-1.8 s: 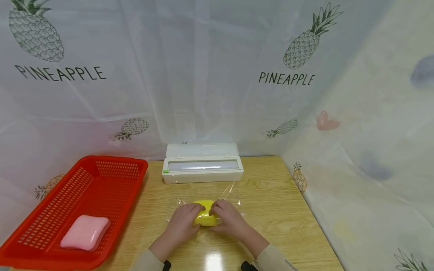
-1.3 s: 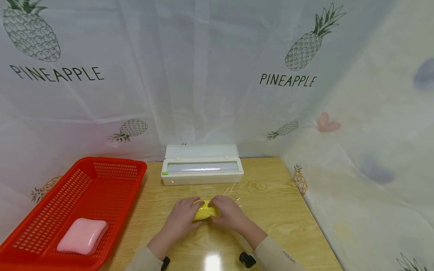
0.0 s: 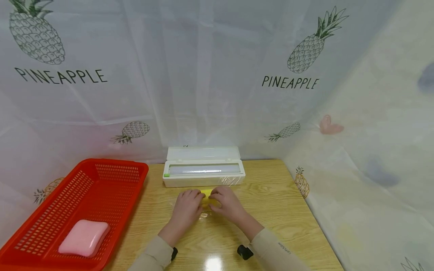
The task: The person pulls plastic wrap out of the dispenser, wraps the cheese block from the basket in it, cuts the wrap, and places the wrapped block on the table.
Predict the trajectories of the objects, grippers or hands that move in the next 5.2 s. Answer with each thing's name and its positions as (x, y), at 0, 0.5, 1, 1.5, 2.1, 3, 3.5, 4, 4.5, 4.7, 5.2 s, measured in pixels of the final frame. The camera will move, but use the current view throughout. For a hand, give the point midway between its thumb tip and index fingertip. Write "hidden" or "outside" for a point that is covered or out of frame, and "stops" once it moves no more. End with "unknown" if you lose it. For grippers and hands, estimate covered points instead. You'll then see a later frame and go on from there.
clear plastic wrap sheet: (206, 198) (206, 195) (206, 192) (203, 192) (204, 194) (195, 192) stops
left hand: (203, 205) (202, 197) (202, 193) (176, 193) (173, 206) (164, 181) (167, 179) stops
right hand: (209, 204) (209, 197) (212, 189) (241, 187) (239, 199) (211, 179) (180, 174) (168, 178) (165, 177) (165, 177) (169, 178)

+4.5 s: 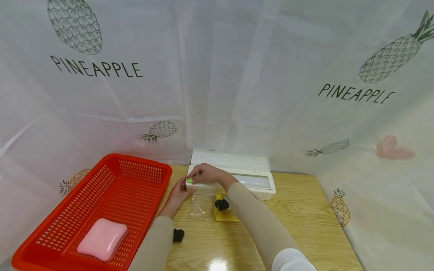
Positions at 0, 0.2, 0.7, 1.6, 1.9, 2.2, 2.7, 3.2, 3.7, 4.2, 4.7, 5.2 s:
green slide cutter tab: (190, 181) (190, 181) (193, 182) (196, 181) (200, 181) (211, 182) (235, 185) (257, 186) (259, 186) (265, 187) (270, 188) (273, 188)
right hand: (189, 183) (189, 183) (193, 185) (194, 185) (198, 186) (210, 187) (233, 189) (257, 191) (253, 190) (258, 188) (269, 184) (274, 186)

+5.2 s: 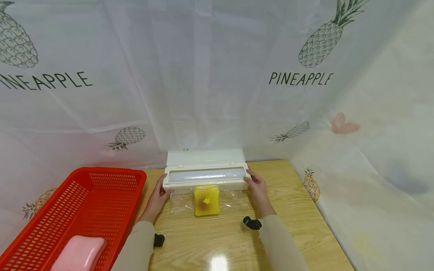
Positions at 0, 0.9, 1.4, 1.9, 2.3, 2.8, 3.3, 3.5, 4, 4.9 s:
yellow cheese block: (207, 201) (207, 201) (207, 201) (206, 201) (207, 201) (206, 203) (206, 204) (203, 195) (202, 202) (189, 192)
clear plastic wrap sheet: (207, 201) (207, 201) (207, 201) (205, 201) (206, 201) (205, 202) (204, 203) (203, 193) (204, 204) (193, 197)
left hand: (169, 184) (168, 184) (167, 184) (167, 184) (166, 184) (159, 188) (153, 199) (159, 201) (195, 208) (180, 199)
right hand: (247, 176) (216, 184) (206, 193) (203, 193) (201, 195) (201, 198) (203, 198) (207, 189) (214, 196) (234, 224)

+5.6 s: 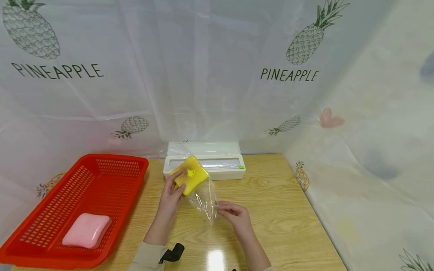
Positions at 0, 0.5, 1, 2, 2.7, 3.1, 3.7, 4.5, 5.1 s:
yellow cheese block: (189, 175) (205, 194) (209, 204) (207, 207) stops
clear plastic wrap sheet: (194, 184) (207, 202) (208, 212) (207, 213) (207, 214) (207, 214) (207, 207) (207, 202) (208, 203)
left hand: (183, 179) (198, 194) (203, 203) (199, 230) (198, 242) (197, 238) (199, 224) (198, 205) (199, 205)
right hand: (220, 213) (229, 219) (215, 230) (215, 232) (215, 244) (216, 248) (215, 228) (216, 204) (219, 205)

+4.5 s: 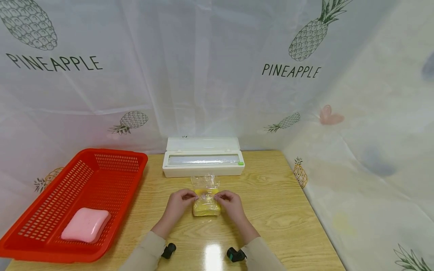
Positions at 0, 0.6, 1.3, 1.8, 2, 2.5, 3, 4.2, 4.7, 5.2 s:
yellow cheese block: (206, 202) (206, 202) (206, 202) (207, 203) (207, 205) (207, 204) (211, 191) (197, 205) (205, 200) (204, 197)
clear plastic wrap sheet: (206, 198) (207, 199) (207, 199) (206, 200) (207, 201) (208, 199) (213, 188) (198, 213) (205, 208) (205, 205)
left hand: (197, 201) (198, 201) (200, 203) (203, 208) (203, 207) (201, 203) (202, 200) (194, 194) (191, 197) (190, 209)
right hand: (215, 200) (219, 201) (217, 202) (211, 206) (210, 207) (211, 209) (212, 203) (208, 207) (210, 202) (216, 199)

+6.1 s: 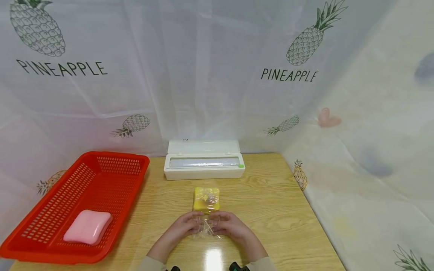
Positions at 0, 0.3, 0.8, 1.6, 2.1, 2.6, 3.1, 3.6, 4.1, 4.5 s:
clear plastic wrap sheet: (207, 210) (206, 209) (207, 210) (207, 203) (207, 199) (207, 199) stops
left hand: (201, 222) (200, 222) (200, 228) (199, 212) (199, 202) (197, 199) (199, 204) stops
right hand: (211, 224) (211, 226) (215, 237) (219, 214) (218, 204) (220, 200) (215, 205) (215, 204) (212, 203) (216, 204)

